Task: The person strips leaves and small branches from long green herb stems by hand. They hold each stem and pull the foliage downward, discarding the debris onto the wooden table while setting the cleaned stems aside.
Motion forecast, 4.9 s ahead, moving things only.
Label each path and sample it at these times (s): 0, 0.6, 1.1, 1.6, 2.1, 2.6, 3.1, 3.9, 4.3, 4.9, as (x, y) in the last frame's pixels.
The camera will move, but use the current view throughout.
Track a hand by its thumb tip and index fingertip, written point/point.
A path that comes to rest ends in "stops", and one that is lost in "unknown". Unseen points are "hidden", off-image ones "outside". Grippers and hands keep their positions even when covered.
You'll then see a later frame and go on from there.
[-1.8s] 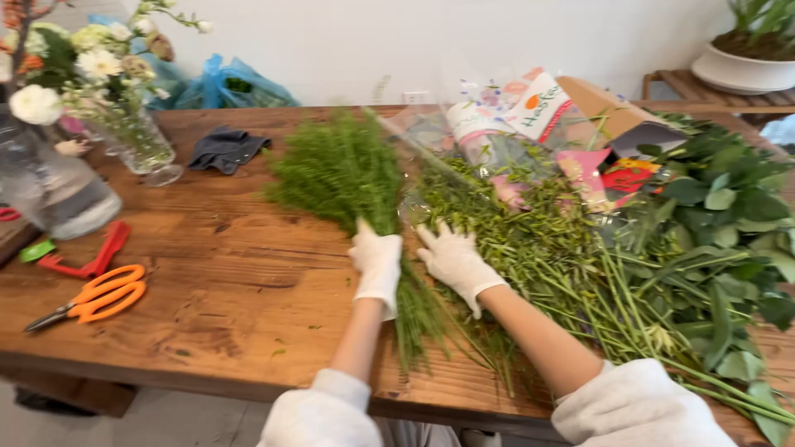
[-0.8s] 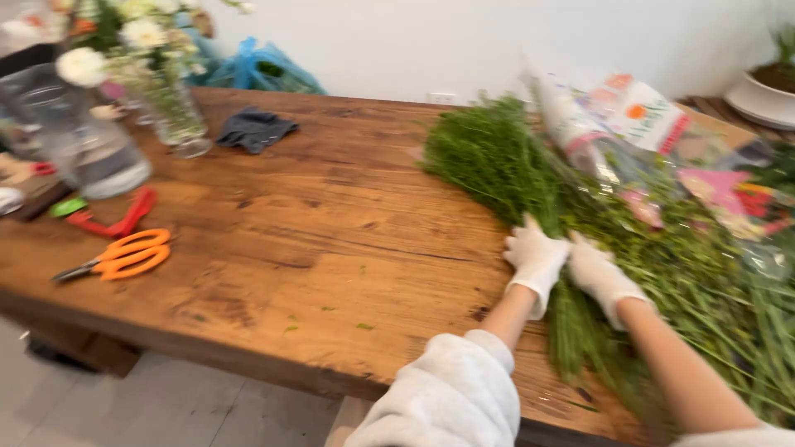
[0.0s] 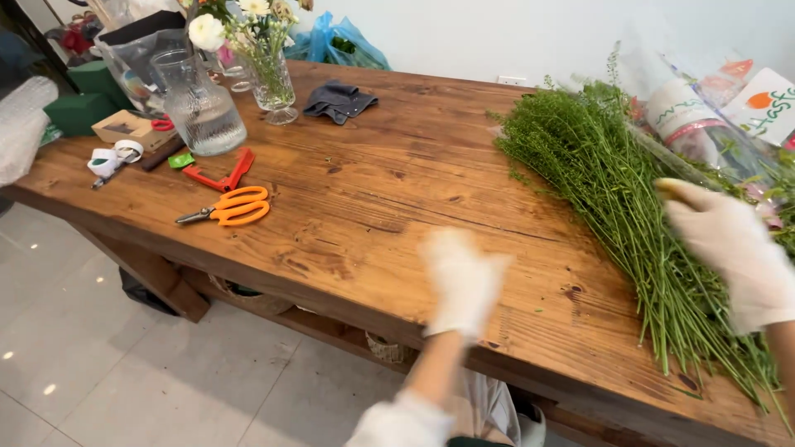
thin forked green herb stem: hidden hidden hidden hidden hidden hidden hidden hidden (673, 193) (694, 162)
left hand: (514, 259)/(473, 252) (425, 188)/(415, 178) (470, 186)/(459, 185) (540, 135)/(535, 141) (574, 119)/(575, 124) (569, 110)/(585, 110) (608, 127)/(608, 139) (639, 176)/(639, 208) (540, 161)/(547, 183) (594, 176)/(596, 201)
right hand: (669, 205)/(656, 185) (517, 244)/(535, 211) (547, 312)/(565, 264) (591, 160)/(602, 129) (480, 140)/(509, 88) (464, 205)/(497, 133) (748, 167)/(664, 155) (696, 157)/(681, 149) (678, 224)/(687, 225) (710, 200)/(703, 210)

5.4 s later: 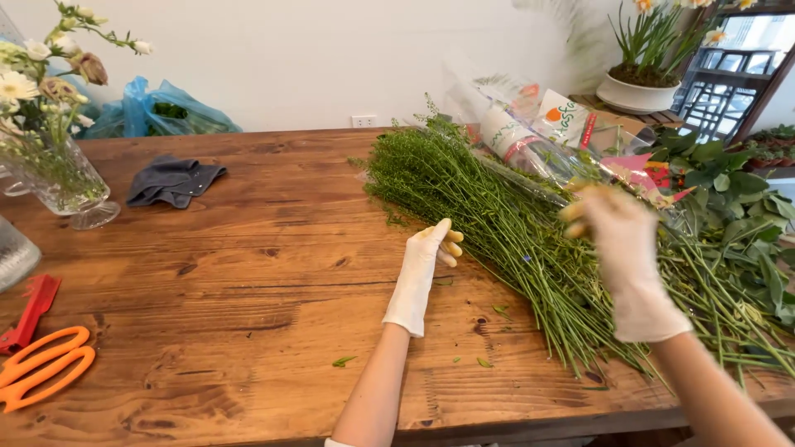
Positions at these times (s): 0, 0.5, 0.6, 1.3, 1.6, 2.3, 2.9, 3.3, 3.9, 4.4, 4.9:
thin forked green herb stem: (584, 118) (412, 265) (409, 275) (417, 286) (403, 286) (429, 277) (417, 272) (410, 270) (406, 273) (418, 260) (423, 255)
left hand: (449, 221)/(462, 239) (342, 203)/(354, 199) (347, 206)/(357, 203) (376, 216)/(375, 205) (351, 211)/(362, 209) (386, 225)/(377, 234) (346, 209)/(360, 205) (360, 210)/(369, 207) (347, 216)/(357, 218) (320, 212)/(338, 212) (346, 209)/(364, 204)
right hand: (580, 202)/(571, 191) (452, 300)/(449, 298) (453, 309)/(452, 302) (373, 231)/(374, 239) (403, 287)/(411, 287) (466, 302)/(461, 286) (445, 281)/(451, 251) (360, 236)/(360, 230) (413, 282)/(419, 268) (450, 296)/(446, 293) (462, 285)/(453, 269)

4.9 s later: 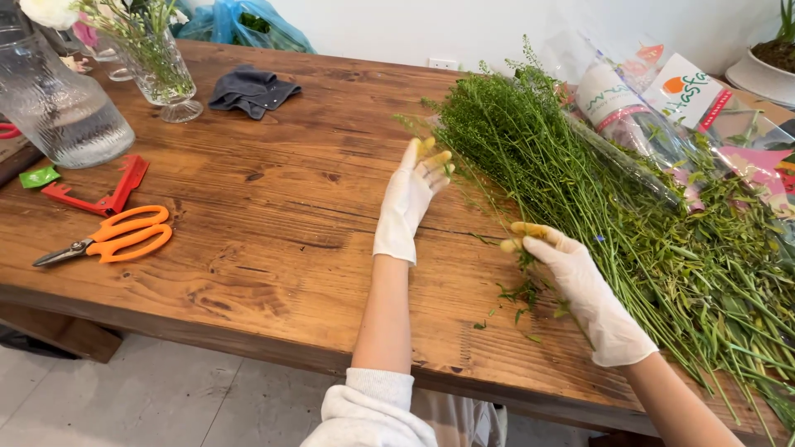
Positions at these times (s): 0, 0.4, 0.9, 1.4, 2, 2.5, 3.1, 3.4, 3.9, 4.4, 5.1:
thin forked green herb stem: (487, 205) (470, 229) (465, 225) (460, 212) (519, 206) (502, 199) (514, 201) (530, 198) (536, 192) (529, 188) (515, 163)
left hand: (416, 140)/(434, 140) (419, 141)/(432, 143) (414, 139)/(428, 143) (400, 143)/(408, 144) (405, 134)/(358, 126) (511, 180)/(490, 169) (464, 151)/(456, 168) (518, 206)/(516, 217) (538, 222)/(538, 224) (546, 218)/(542, 221) (509, 193)/(515, 201)
right hand: (523, 245)/(516, 228) (500, 209)/(504, 190) (445, 199)/(452, 188) (481, 237)/(485, 220) (540, 258)/(547, 247) (504, 266)/(509, 258) (513, 263)/(515, 258) (523, 258)/(526, 255) (525, 256)/(529, 254) (522, 252)/(524, 252) (520, 259)/(514, 249)

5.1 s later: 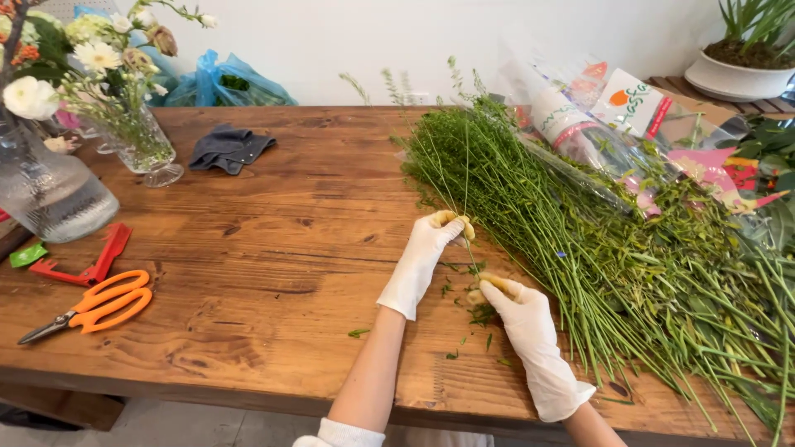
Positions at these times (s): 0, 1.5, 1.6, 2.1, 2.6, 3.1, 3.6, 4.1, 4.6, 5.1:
thin forked green herb stem: (466, 192) (307, 208) (255, 226) (226, 262) (212, 284) stops
long leafy green herb stem: hidden (569, 196) (564, 201) (578, 162) (541, 118) (419, 252) (428, 257) (414, 257) (427, 246) (452, 253)
left hand: (465, 222)/(471, 228) (287, 265)/(296, 258) (241, 278)/(236, 305) (221, 257)/(196, 270) (410, 206)/(408, 200) (361, 188)/(370, 187) (385, 205)/(385, 200) (360, 208)/(361, 211) (340, 209)/(342, 216) (399, 203)/(386, 203)
right hand: (482, 285)/(478, 274) (586, 232)/(591, 226) (581, 236)/(584, 237) (623, 201)/(617, 194) (563, 220)/(560, 214) (490, 321)/(486, 317) (376, 231)/(382, 201) (405, 253)/(406, 253) (479, 261)/(480, 256) (471, 291)/(476, 253)

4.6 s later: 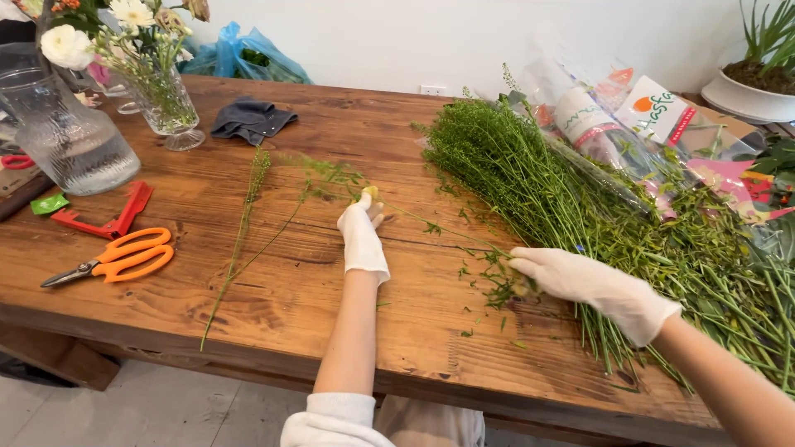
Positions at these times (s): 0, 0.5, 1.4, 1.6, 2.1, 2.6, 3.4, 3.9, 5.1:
long leafy green herb stem: (453, 233) (477, 243) (463, 248) (454, 251) (450, 260) (454, 264) (494, 254) (491, 280) (485, 263)
left hand: (368, 191)/(368, 199) (430, 190)/(416, 188) (379, 179)/(393, 181) (380, 178)/(395, 175) (380, 173)/(396, 171) (406, 180)/(408, 187) (457, 209)/(461, 238) (447, 211)/(445, 217) (408, 185)/(411, 187)
right hand: (510, 249)/(508, 246) (502, 276)/(506, 242) (438, 217)/(440, 207) (380, 208)/(382, 196) (385, 208)/(387, 204) (395, 209)/(399, 214) (481, 148)/(465, 151) (460, 188)/(451, 191) (483, 276)/(481, 264)

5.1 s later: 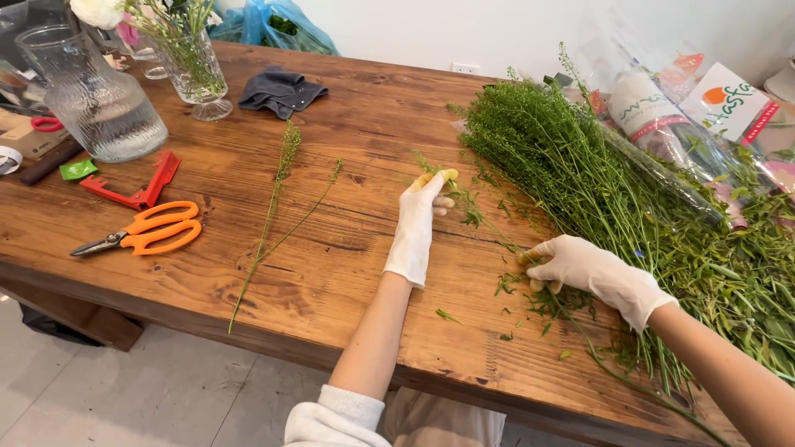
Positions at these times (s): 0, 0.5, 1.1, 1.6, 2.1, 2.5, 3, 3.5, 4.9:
long leafy green herb stem: (528, 263) (514, 270) (519, 267) (530, 266) (517, 283) (508, 273) (509, 275) (507, 274) (491, 282)
left hand: (449, 173)/(450, 174) (455, 170)/(452, 169) (460, 174)/(443, 183) (421, 157)/(407, 164) (426, 165)/(422, 175) (421, 172)/(404, 171) (437, 163)/(428, 165) (416, 167)/(409, 168) (440, 183)/(432, 174)
right hand: (525, 277)/(521, 263) (438, 184)/(440, 195) (463, 213)/(466, 213) (477, 218)/(479, 217) (480, 246)/(479, 229) (463, 241)/(477, 215) (419, 195)/(429, 183) (431, 210)/(445, 193) (458, 215)/(454, 203)

